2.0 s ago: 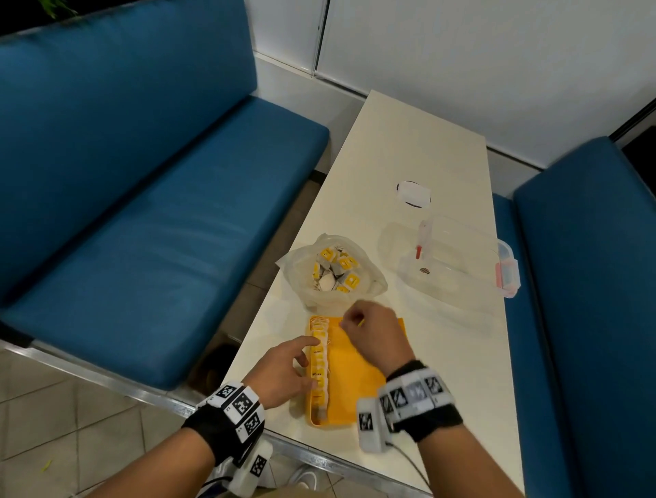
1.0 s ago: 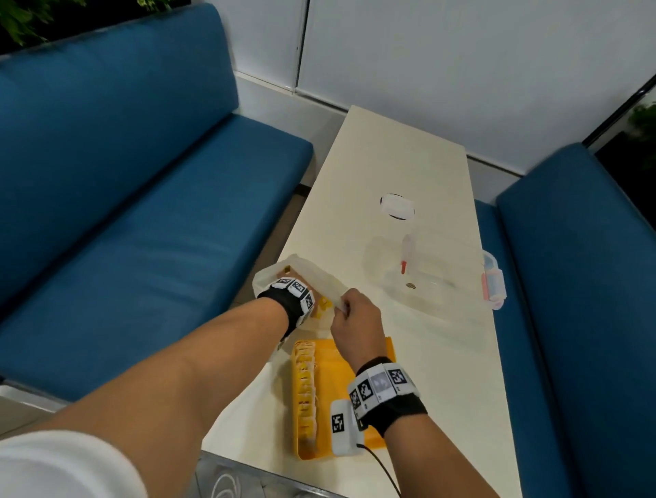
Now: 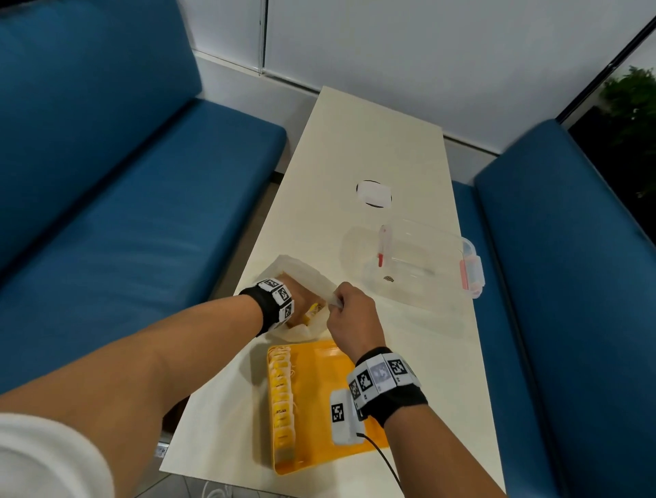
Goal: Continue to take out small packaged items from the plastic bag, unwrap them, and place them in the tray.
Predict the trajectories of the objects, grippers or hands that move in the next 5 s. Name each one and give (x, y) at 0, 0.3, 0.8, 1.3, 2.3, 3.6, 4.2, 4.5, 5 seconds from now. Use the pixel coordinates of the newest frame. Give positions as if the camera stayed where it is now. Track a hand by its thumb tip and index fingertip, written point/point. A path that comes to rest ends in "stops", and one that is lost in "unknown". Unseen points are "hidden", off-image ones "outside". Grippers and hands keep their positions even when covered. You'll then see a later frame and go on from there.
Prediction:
bunch of tea bags: hidden hidden hidden hidden (306, 278) (272, 318) (275, 333) (275, 344) (267, 348)
left hand: (304, 318)/(308, 308) (313, 301)/(310, 301) (319, 296)/(313, 300) (314, 288)/(330, 288) (310, 272)/(310, 262) (269, 309)/(276, 300) (278, 317)/(290, 313) (278, 315)/(290, 320) (275, 325)/(280, 333)
right hand: (339, 307)/(333, 305) (339, 303)/(334, 304) (347, 304)/(341, 301) (360, 294)/(356, 291) (338, 316)/(343, 289) (307, 336)/(308, 337) (277, 321)/(280, 320) (290, 328)/(280, 319) (318, 342)/(316, 344)

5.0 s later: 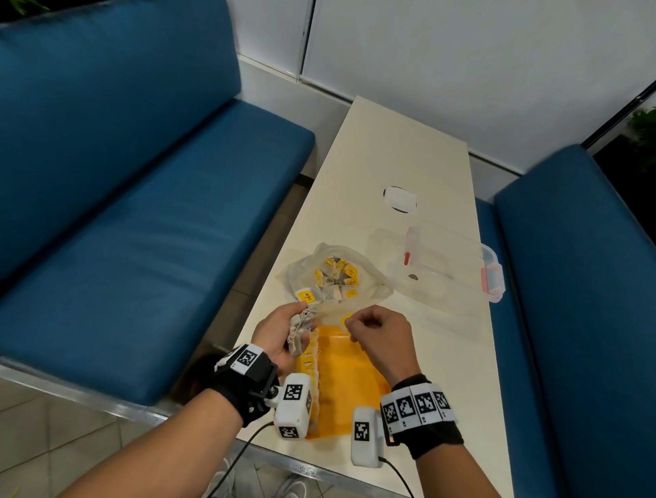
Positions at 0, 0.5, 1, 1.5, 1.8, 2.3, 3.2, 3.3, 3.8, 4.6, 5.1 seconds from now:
bunch of tea bags: (301, 325) (272, 344) (284, 351) (287, 351) (288, 353) (292, 358) (294, 357) (295, 360) (292, 359) (283, 398) (278, 398)
tea bag with yellow tag: (348, 321) (346, 359) (318, 415) (313, 421) (312, 422) (313, 427) (304, 425) stops
tea bag with yellow tag: hidden hidden hidden hidden hidden hidden hidden hidden (312, 342) (331, 349) (315, 343)
left hand: (311, 305)/(313, 314) (283, 321)/(286, 328) (293, 326)/(293, 329) (297, 327)/(295, 329) (298, 329)/(296, 331) (301, 339)/(299, 339) (306, 340)/(303, 339) (310, 342)/(306, 340) (309, 342)/(311, 337) (304, 393)/(314, 375) (297, 389)/(306, 376)
right hand: (351, 322)/(351, 323) (355, 356)/(355, 355) (321, 403)/(315, 401) (318, 421)/(313, 405) (314, 432)/(322, 408) (310, 442)/(321, 418) (321, 391)/(327, 385) (332, 345)/(331, 334) (321, 339)/(315, 334) (342, 342)/(336, 343) (322, 338)/(324, 338)

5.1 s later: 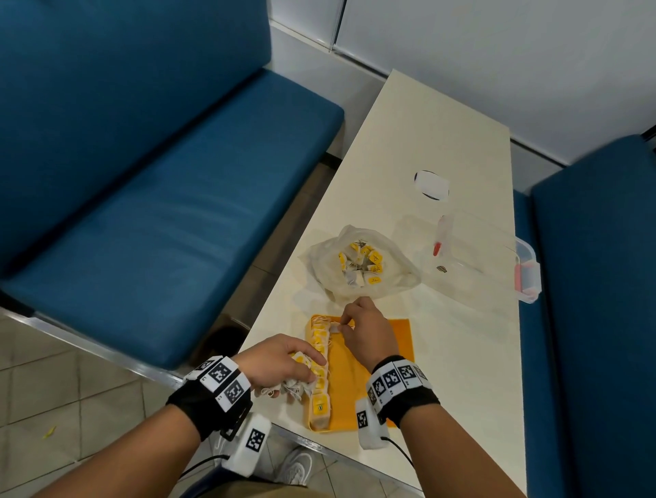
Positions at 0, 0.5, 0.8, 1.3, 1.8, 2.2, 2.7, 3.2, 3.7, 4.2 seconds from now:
bunch of tea bags: (295, 380) (292, 379) (295, 360) (306, 346) (307, 345) (317, 342) (300, 328) (301, 337) stops
tea bag with yellow tag: hidden hidden hidden (327, 339) (346, 329) (344, 328) (360, 333) (341, 339) (338, 336) (337, 335)
left hand: (315, 374)/(324, 361) (314, 372)/(322, 363) (321, 341)/(323, 341) (324, 309)/(335, 329) (330, 321)/(335, 322) (339, 330)/(335, 325) (320, 316)/(321, 314) (319, 325)/(322, 310) (316, 328)/(320, 312) (321, 303)/(322, 307)
right hand: (342, 324)/(344, 325) (339, 320)/(345, 319) (336, 320)/(339, 318) (333, 345)/(335, 340) (353, 338)/(354, 330) (348, 330)/(349, 326) (366, 340)/(368, 337) (349, 343)/(350, 339) (343, 332)/(345, 330) (356, 326)/(357, 325)

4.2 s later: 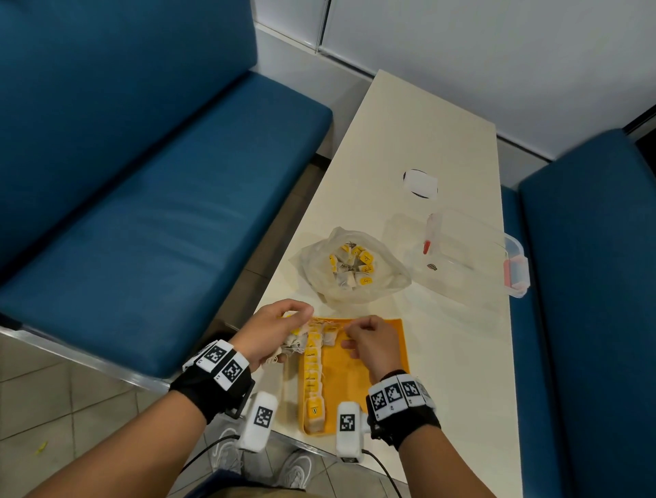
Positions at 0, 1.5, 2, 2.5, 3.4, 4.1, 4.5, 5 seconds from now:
bunch of tea bags: (295, 340) (305, 339) (284, 342) (289, 343) (282, 328) (309, 327) (309, 331) (295, 329)
tea bag with yellow tag: hidden (330, 310) (346, 343) (332, 342) (330, 338) hidden hidden hidden
tea bag with yellow tag: hidden hidden hidden hidden hidden hidden (324, 313) (349, 325)
left hand: (311, 305)/(313, 309) (326, 318)/(328, 322) (307, 320)/(301, 324) (310, 346)/(301, 333) (311, 344)/(300, 312) (328, 344)/(320, 297) (332, 347)/(323, 308) (316, 325)/(305, 325)
right hand: (348, 327)/(349, 326) (340, 309)/(343, 311) (354, 344)/(355, 344) (338, 339)/(339, 339) (343, 322)/(344, 321) (309, 325)/(313, 322) (332, 313)/(327, 303) (359, 322)/(353, 315)

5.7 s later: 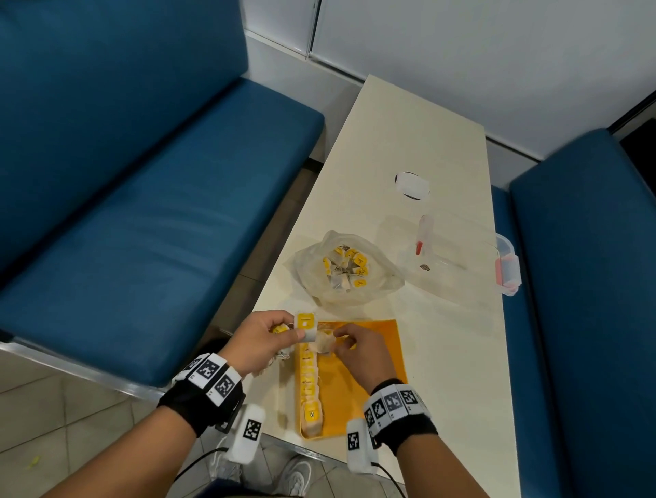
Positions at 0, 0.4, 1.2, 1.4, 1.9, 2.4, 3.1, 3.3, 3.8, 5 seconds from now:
bunch of tea bags: (282, 337) (280, 336) (290, 329) (271, 329) (282, 343) (282, 344) (293, 339) (291, 345) (292, 347) (279, 335)
tea bag with yellow tag: (305, 325) (304, 326) (333, 327) (339, 353) (325, 355) stops
tea bag with yellow tag: hidden hidden hidden hidden hidden hidden (315, 339) (319, 338) (326, 339) (337, 360)
left hand: (304, 331)/(302, 332) (306, 329)/(301, 330) (314, 326)/(313, 323) (293, 320)/(290, 321) (303, 345)/(295, 336) (304, 345)/(297, 337) (319, 339)/(322, 297) (322, 339)/(321, 305) (322, 339)/(320, 314) (305, 338)/(306, 328)
right hand: (336, 345)/(332, 336) (331, 337)/(328, 337) (337, 328)/(337, 325) (342, 352)/(344, 354) (331, 355)/(334, 351) (326, 349)/(332, 349) (319, 336)/(311, 322) (318, 341)/(308, 324) (323, 346)/(319, 329) (342, 365)/(346, 358)

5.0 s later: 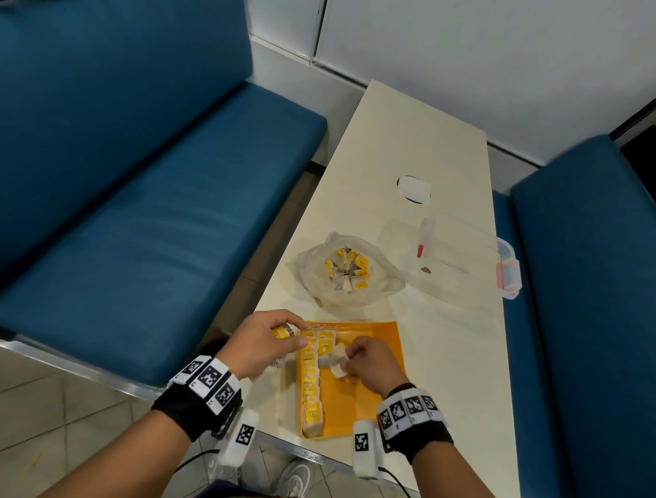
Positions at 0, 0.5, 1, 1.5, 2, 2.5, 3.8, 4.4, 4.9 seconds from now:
bunch of tea bags: (281, 335) (307, 341) (291, 334) (286, 342) (283, 343) (300, 353) (278, 359) hidden hidden
tea bag with yellow tag: (338, 360) (333, 344) (348, 355) (328, 364) (327, 360) hidden (326, 361) hidden hidden
tea bag with yellow tag: hidden hidden hidden hidden hidden (309, 340) (342, 345) (327, 368) (326, 368)
left hand: (307, 338)/(308, 328) (327, 344)/(331, 341) (312, 336)/(314, 322) (305, 346)/(303, 317) (308, 335)/(299, 316) (304, 296)/(324, 307) (300, 331)/(299, 323) (308, 346)/(302, 321) (308, 347)/(303, 322)
right hand: (343, 366)/(347, 358) (334, 343)/(344, 338) (347, 354)/(352, 354) (334, 363)/(336, 357) (334, 353)/(338, 346) (306, 340)/(316, 341) (349, 344)/(353, 341) (332, 363)/(333, 358) (327, 360)/(331, 355)

